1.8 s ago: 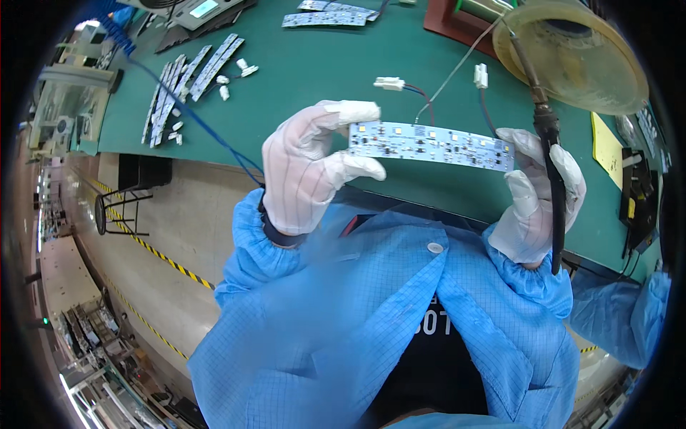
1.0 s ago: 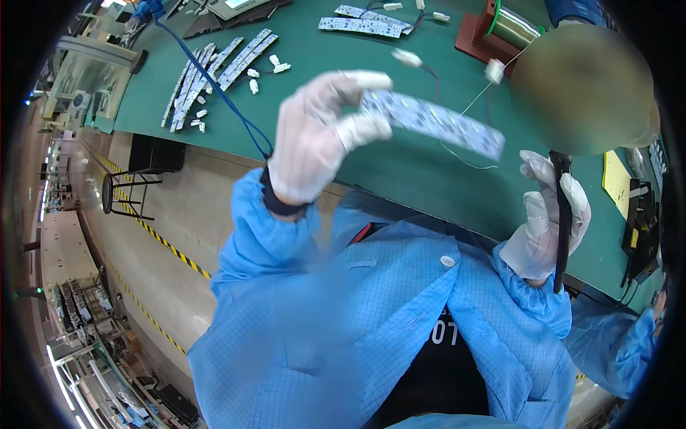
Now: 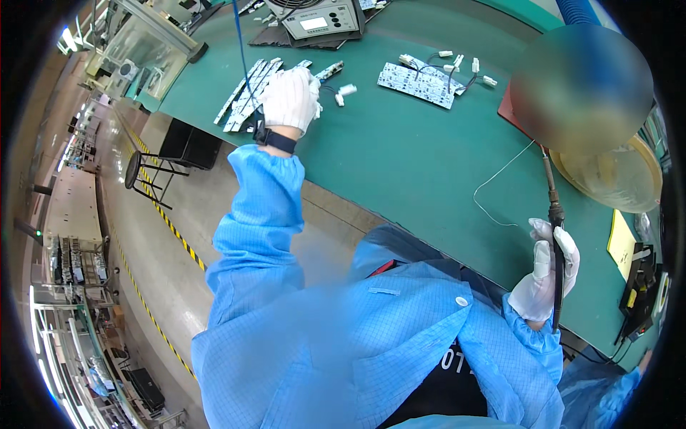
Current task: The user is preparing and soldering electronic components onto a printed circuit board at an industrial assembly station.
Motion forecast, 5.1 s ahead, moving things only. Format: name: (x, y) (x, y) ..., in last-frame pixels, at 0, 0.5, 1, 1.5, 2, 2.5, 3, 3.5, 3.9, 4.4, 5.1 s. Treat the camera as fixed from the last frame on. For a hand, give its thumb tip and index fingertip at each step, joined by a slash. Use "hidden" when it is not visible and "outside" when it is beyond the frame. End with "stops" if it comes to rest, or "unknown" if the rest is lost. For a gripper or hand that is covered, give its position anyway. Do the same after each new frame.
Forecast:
soldering iron: (556, 214) (556, 221) (580, 229) (586, 226) (581, 221) (577, 221) (574, 224) (570, 212) (566, 212) (555, 221) (553, 230)
short LED circuit board with wires: (303, 82) (379, 105) (507, 204) (509, 219) (501, 221) (497, 222) (495, 224) (450, 130) (402, 98) stops
short LED circuit board with wires: hidden (312, 84) (312, 84) (312, 84) (312, 84) (312, 84) (312, 84) (312, 84) (318, 77) (310, 72) (499, 194)
left hand: (317, 84)/(305, 82) (401, 108)/(399, 90) (487, 195)/(494, 170) (477, 230)/(467, 171) (469, 240)/(466, 181) (464, 236)/(460, 183) (458, 234)/(452, 181) (414, 130)/(413, 102) (325, 74)/(315, 61) (307, 66)/(313, 44) (458, 160)/(465, 144)
right hand: (541, 243)/(556, 230) (530, 256)/(553, 238) (518, 259)/(569, 238) (536, 261)/(587, 247) (539, 260)/(584, 242) (533, 262)/(581, 242) (531, 264)/(575, 243) (534, 248)/(569, 228) (540, 245)/(566, 224) (528, 250)/(546, 233) (513, 263)/(537, 243)

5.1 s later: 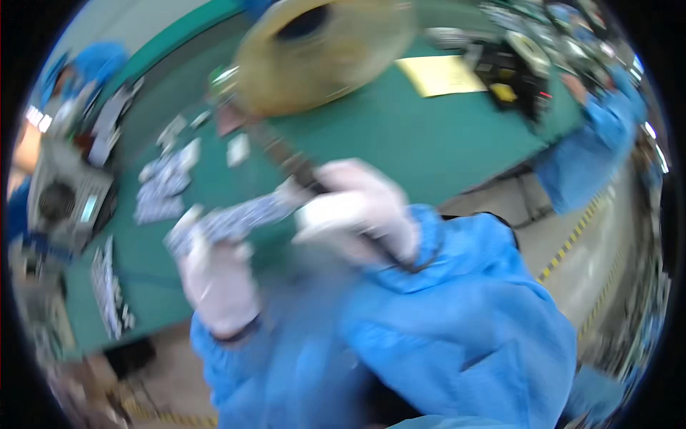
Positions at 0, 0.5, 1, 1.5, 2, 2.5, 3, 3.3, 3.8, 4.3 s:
soldering iron: (309, 180) (320, 160) (313, 132) (339, 104) (326, 130) (299, 151) (304, 148) (302, 149) (306, 148) (309, 154)
short LED circuit board with wires: (233, 220) (240, 230) (260, 246) (257, 247) (252, 238) (247, 237) (263, 231) (269, 229) (273, 226) (280, 234)
left hand: (196, 230)/(200, 206) (233, 234)/(225, 203) (262, 270)/(228, 231) (259, 275)/(221, 236) (255, 269)/(217, 236) (244, 264)/(213, 233) (259, 274)/(225, 246) (263, 269)/(230, 248) (256, 265)/(230, 248) (278, 279)/(240, 255)
right hand: (310, 238)/(296, 213) (321, 228)/(331, 187) (366, 172)/(333, 119) (398, 151)/(362, 103) (381, 186)/(351, 124) (318, 218)/(316, 157) (326, 175)/(319, 144) (323, 177)/(320, 144) (327, 177)/(324, 144) (328, 186)/(328, 151)

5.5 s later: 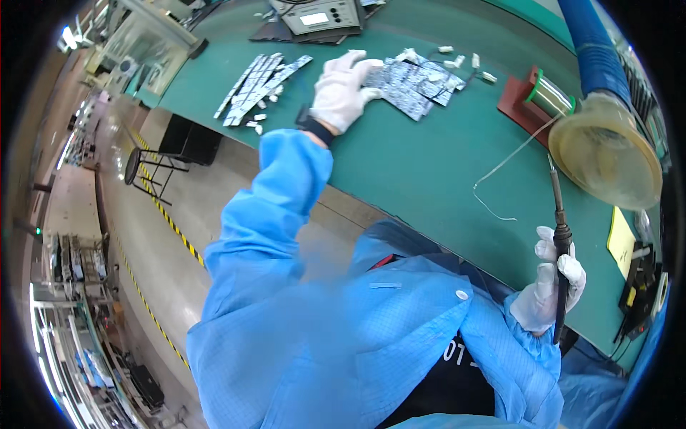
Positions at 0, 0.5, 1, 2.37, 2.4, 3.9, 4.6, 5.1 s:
soldering iron: (563, 236) (542, 233) (541, 226) (612, 219) (611, 223) (576, 188) (547, 186) (554, 190)
long LED circuit board with wires: (273, 84) (274, 82) (283, 99) (414, 158) (410, 159) (410, 188) (420, 175) (433, 169)
left hand: (378, 90)/(374, 65) (283, 76)/(276, 70) (302, 81)/(286, 83) (470, 163)/(469, 134) (466, 158)/(468, 137) (458, 194)/(474, 183) (448, 168)/(470, 151) (455, 165)/(475, 153)
right hand: (541, 269)/(557, 262) (529, 255)/(538, 252) (531, 248)/(539, 245) (588, 261)/(611, 233) (581, 262)/(606, 234) (559, 253)/(586, 199) (516, 222)/(549, 204) (521, 225)/(554, 209)

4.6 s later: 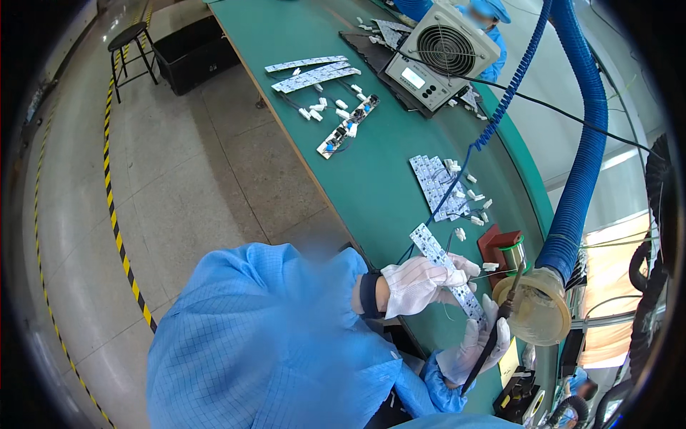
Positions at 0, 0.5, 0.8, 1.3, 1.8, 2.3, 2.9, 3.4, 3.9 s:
soldering iron: (504, 311) (505, 315) (497, 318) (492, 323) (514, 326) (509, 327) (503, 329) (499, 321) (508, 317)
long LED circuit board with wires: (450, 273) (455, 273) (449, 274) (447, 275) (464, 282) (466, 293) (460, 290) (461, 282) (465, 272)
left hand: (459, 275)/(473, 271) (462, 275)/(470, 271) (462, 276)/(471, 281) (468, 286)/(487, 273) (446, 296)/(461, 270) (447, 289)/(450, 251) (436, 284)/(440, 241) (445, 265)/(439, 226) (433, 248)/(447, 208)
right hand: (472, 324)/(501, 321) (473, 327)/(500, 325) (469, 329)/(495, 328) (464, 331)/(486, 334) (485, 334)/(509, 338) (480, 335)/(502, 341) (474, 333)/(494, 335) (466, 328)/(496, 328) (474, 328)/(505, 326)

